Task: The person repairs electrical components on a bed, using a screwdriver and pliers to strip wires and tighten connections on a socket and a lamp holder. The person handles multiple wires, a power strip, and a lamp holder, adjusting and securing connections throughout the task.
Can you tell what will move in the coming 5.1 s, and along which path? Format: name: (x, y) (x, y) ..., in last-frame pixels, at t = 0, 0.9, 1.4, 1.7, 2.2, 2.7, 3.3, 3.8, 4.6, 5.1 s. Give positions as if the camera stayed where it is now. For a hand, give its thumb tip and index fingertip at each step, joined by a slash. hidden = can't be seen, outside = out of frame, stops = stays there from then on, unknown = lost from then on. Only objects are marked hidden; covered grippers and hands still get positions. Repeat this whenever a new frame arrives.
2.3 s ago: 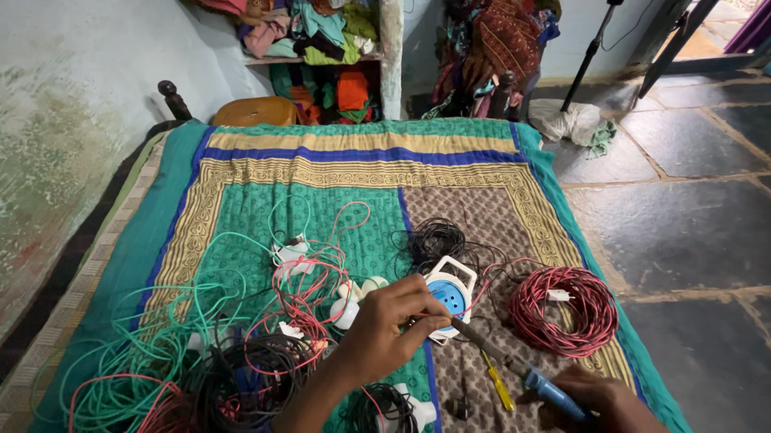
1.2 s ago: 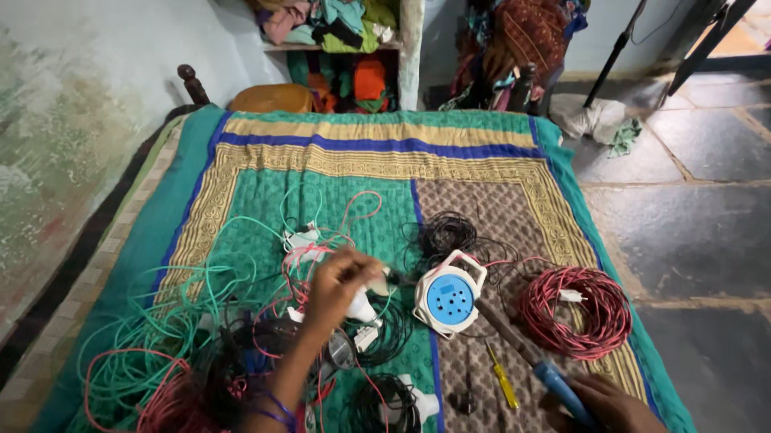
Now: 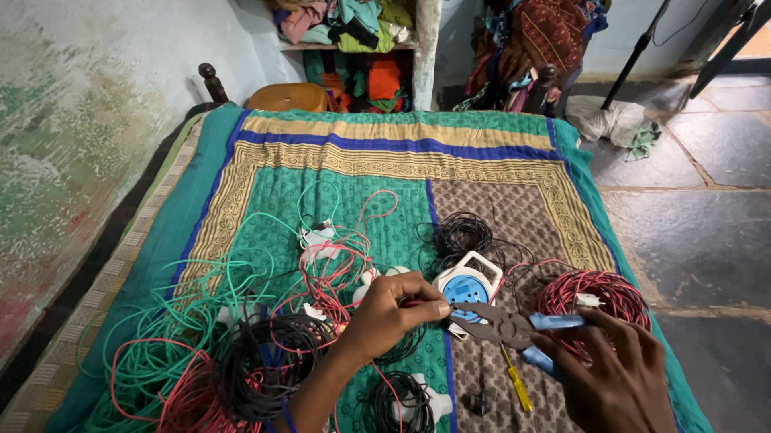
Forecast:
blue-handled pliers: (520, 331) (521, 344) (514, 362) (549, 364) (571, 392) hidden hidden hidden hidden hidden
red wire with small black switch: (441, 308) (445, 309) (446, 305) (362, 257) (449, 333) (459, 339) (456, 341) (438, 326) (455, 334) (449, 327)
left hand: (444, 308)/(443, 310) (443, 316)/(444, 314) (445, 307)/(448, 300) (361, 234)/(365, 233) (424, 281)/(427, 281) (462, 327)/(461, 329) (460, 353)/(457, 352) (464, 361)/(461, 353) (452, 341)/(453, 341) (457, 354)/(454, 347)
right hand: (576, 366)/(538, 334) (561, 388)/(550, 363) (576, 419)/(569, 410) (576, 421)/(585, 402) outside/(590, 420) (526, 387)/(536, 347) (474, 361)/(469, 348) (486, 352)/(483, 363) (471, 347)/(467, 333) (479, 348)/(477, 353)

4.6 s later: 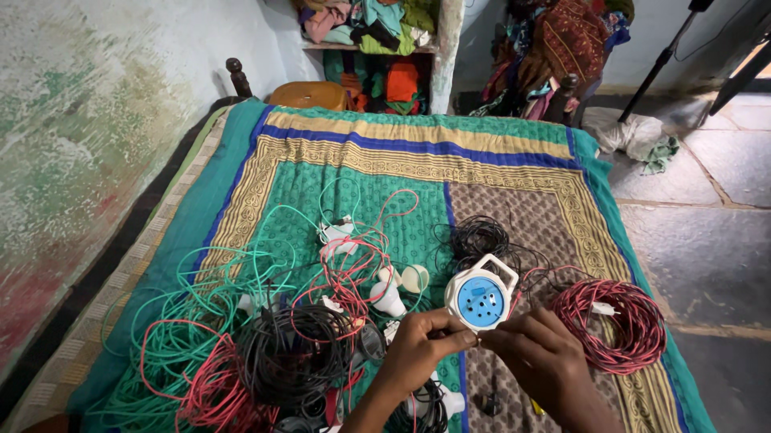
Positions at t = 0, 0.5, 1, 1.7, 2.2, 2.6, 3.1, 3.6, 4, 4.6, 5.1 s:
red wire with small black switch: (472, 333) (469, 325) (463, 327) (462, 321) (464, 323) (466, 324) (464, 315) (471, 327) (471, 334) (472, 334) (478, 332)
left hand: (469, 340)/(470, 341) (475, 352)/(473, 345) (461, 336)/(459, 335) (472, 348)/(468, 343) (473, 348)/(468, 342) (476, 347)/(470, 345) (482, 356)/(484, 346) (484, 341)/(481, 343) (485, 347)/(480, 348) (490, 349)/(482, 350) (490, 351)/(485, 346)
right hand: (490, 347)/(487, 332) (494, 349)/(492, 354) (473, 346)/(477, 330) (494, 344)/(492, 355) (497, 345)/(488, 353) (491, 351)/(494, 338) (504, 356)/(504, 365) (494, 365)/(504, 325) (498, 354)/(502, 340) (528, 340)/(510, 349) (516, 359)/(521, 361)

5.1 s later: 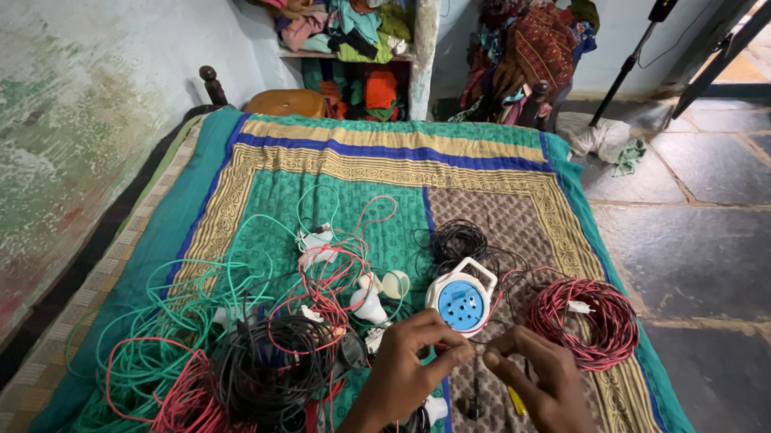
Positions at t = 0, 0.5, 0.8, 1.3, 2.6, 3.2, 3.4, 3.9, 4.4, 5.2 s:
red wire with small black switch: (455, 336) (458, 337) (458, 336) (461, 334) (477, 335) (493, 345) (501, 349) (512, 363) (518, 362) (533, 362)
black lamp holder: (472, 410) (472, 410) (472, 410) (472, 410) (472, 410) (472, 410) (481, 414) (582, 364) (646, 378) (674, 396)
left hand: (468, 355)/(462, 350) (466, 353)/(464, 347) (465, 350)/(464, 344) (470, 350)/(466, 343) (488, 338)/(487, 341) (496, 325)/(506, 323) (495, 329)/(507, 321) (530, 366)/(532, 358) (569, 394)/(565, 388) (604, 426)/(597, 420)
right hand: (494, 361)/(499, 363) (486, 361)/(485, 354) (491, 357)/(489, 344) (493, 343)/(497, 366) (507, 346)/(502, 334) (503, 378)/(506, 373) (473, 432)/(474, 404) (556, 392)/(565, 357) (631, 405)/(600, 373) (641, 432)/(609, 388)

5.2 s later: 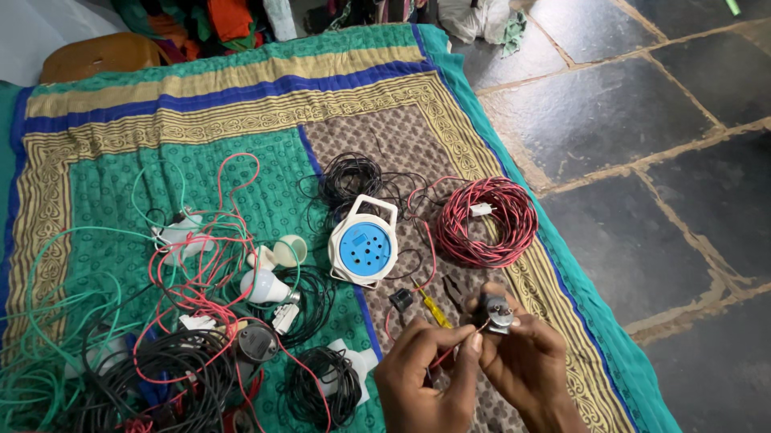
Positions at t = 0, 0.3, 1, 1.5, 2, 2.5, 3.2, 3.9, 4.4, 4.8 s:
red wire with small black switch: (401, 300) (402, 300) (401, 298) (404, 298) (398, 296) (399, 293) (408, 285) (398, 268) (411, 288) (406, 286)
black lamp holder: (496, 315) (493, 319) (488, 323) (488, 324) (489, 321) (497, 296) (502, 300) (512, 305) (565, 304) (556, 334)
left hand: (474, 338)/(466, 335) (475, 338)/(466, 335) (471, 335)/(464, 335) (475, 338)/(468, 335) (467, 326)/(463, 315) (471, 313)/(468, 298) (479, 316)/(473, 303) (483, 347)/(490, 323) (479, 322)/(475, 310) (471, 323)/(467, 308)
right hand: (516, 321)/(486, 290) (512, 334)/(496, 295) (494, 346)/(514, 318) (495, 347)/(516, 327) (496, 340)/(516, 323) (509, 317)/(518, 293) (507, 326)/(524, 303) (531, 321)/(528, 291) (529, 300)/(523, 291) (495, 312)/(496, 295)

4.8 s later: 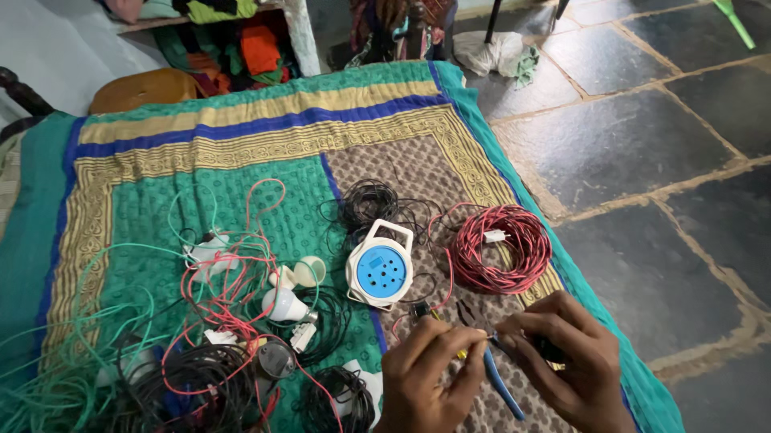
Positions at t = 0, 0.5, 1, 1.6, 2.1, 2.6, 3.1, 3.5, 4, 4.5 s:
red wire with small black switch: (419, 309) (396, 293) (410, 308) (413, 318) (408, 313) (412, 318) (418, 319) (416, 316) stops
black lamp holder: (548, 349) (539, 348) (532, 348) (518, 353) (521, 342) (487, 318) (483, 313) (487, 321) (493, 329) (494, 333)
left hand: (481, 347)/(477, 332) (461, 371)/(472, 347) (445, 329)/(442, 322) (456, 341)/(452, 334) (456, 339)/(451, 334) (450, 333)/(443, 323) (467, 338)/(455, 335) (472, 338)/(460, 337) (474, 340)/(462, 344) (477, 339)/(469, 338)
right hand: (505, 338)/(506, 321) (492, 339)/(493, 350) (486, 347)/(498, 310) (479, 340)/(483, 330) (480, 337)/(484, 319) (511, 319)/(494, 304) (486, 336)/(492, 290) (483, 350)/(496, 303) (482, 350)/(509, 321) (478, 352)/(507, 331)

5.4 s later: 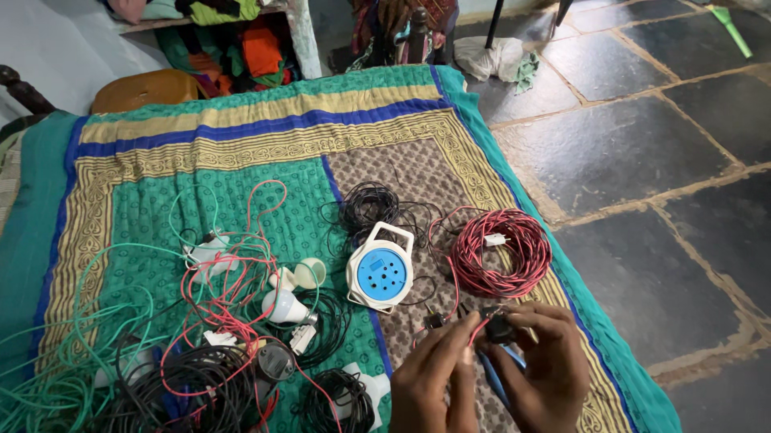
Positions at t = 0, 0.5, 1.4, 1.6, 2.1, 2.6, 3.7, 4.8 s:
red wire with small black switch: (435, 321) (457, 343) (436, 326) (431, 326) (432, 328) (439, 328) (438, 324) (439, 318)
black lamp holder: (499, 325) (492, 319) (481, 327) (483, 330) (482, 329) (476, 330) stops
left hand: (462, 349)/(472, 315) (446, 330)/(445, 322) (472, 345)/(460, 343) (476, 351)/(459, 358) (471, 352)/(449, 365) (463, 349)/(440, 363) (456, 347)/(431, 359) (451, 339)/(437, 334)
right hand: (487, 347)/(516, 317) (480, 340)/(507, 311) (469, 348)/(493, 350) (466, 348)/(491, 352) (466, 341)/(492, 350) (463, 341)/(489, 357) (475, 347)/(479, 363) (471, 344)/(476, 361)

